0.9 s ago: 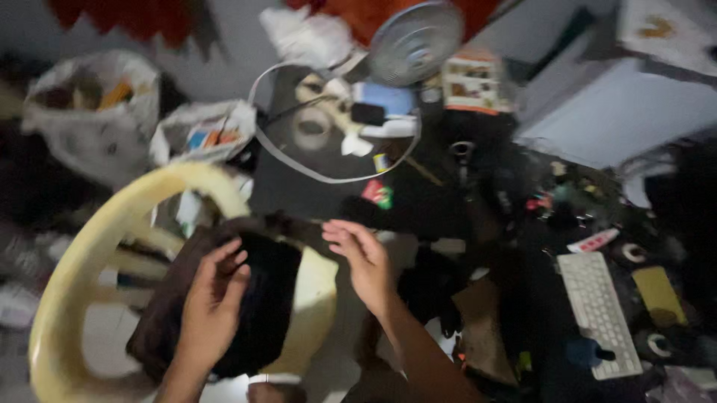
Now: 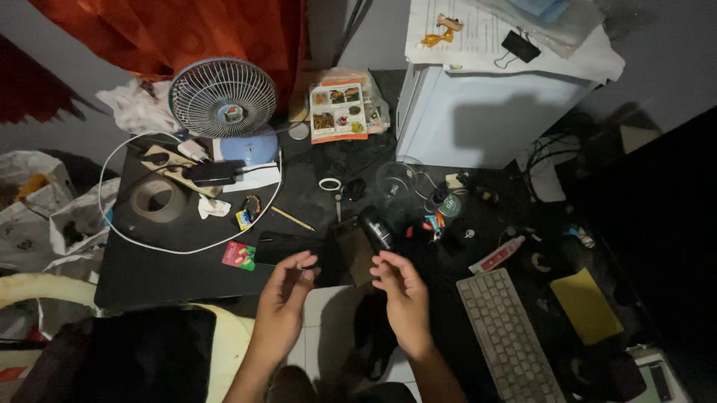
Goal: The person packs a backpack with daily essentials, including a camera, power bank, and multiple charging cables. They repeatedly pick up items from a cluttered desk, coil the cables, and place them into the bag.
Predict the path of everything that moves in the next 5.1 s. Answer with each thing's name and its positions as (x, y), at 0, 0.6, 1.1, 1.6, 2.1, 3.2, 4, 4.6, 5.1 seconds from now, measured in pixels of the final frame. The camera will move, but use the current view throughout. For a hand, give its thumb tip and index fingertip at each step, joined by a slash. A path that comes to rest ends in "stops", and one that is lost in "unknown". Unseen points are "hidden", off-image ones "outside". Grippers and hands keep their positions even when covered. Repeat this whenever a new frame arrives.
small black gadget: (354, 189) (354, 189) (354, 189) (366, 189) (336, 169) (102, 393) (140, 385) hidden hidden
left hand: (306, 275)/(308, 257) (333, 237)/(336, 226) (346, 216)/(350, 206) (366, 217)/(377, 190) (322, 168)/(332, 157) (104, 389)/(125, 373) (133, 392)/(130, 390) (163, 393)/(160, 385) (140, 333)/(152, 321)
right hand: (385, 266)/(380, 254) (372, 246)/(379, 234) (384, 239)/(396, 221) (390, 242)/(400, 223) (358, 212)/(363, 198) (118, 398)/(104, 362) (160, 378)/(174, 352) (188, 374)/(188, 356) (199, 318)/(197, 310)

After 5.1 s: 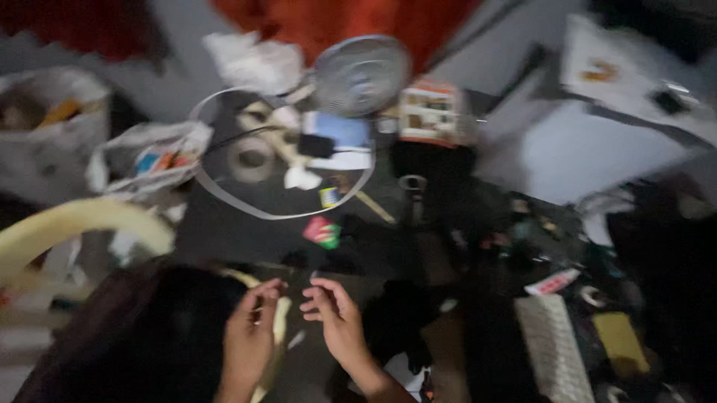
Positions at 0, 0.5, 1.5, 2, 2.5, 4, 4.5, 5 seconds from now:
clear glass cup: (537, 195) (537, 195) (537, 195) (509, 200) (522, 181) hidden hidden hidden
small dark spray bottle: (561, 220) (561, 220) (561, 220) (561, 220) (563, 221) (659, 126) (601, 146) (350, 289)
left hand: (272, 294)/(278, 284) (436, 275)/(435, 267) (500, 225)/(496, 219) (508, 227)/(499, 179) (517, 208)/(513, 157) (676, 167)/(673, 119) (609, 189)/(601, 155) (348, 348)/(326, 297)
right hand: (319, 291)/(312, 282) (496, 279)/(482, 267) (524, 263)/(523, 254) (480, 239)/(496, 223) (536, 228)/(556, 212) (644, 162)/(642, 144) (599, 190)/(589, 172) (371, 288)/(363, 223)

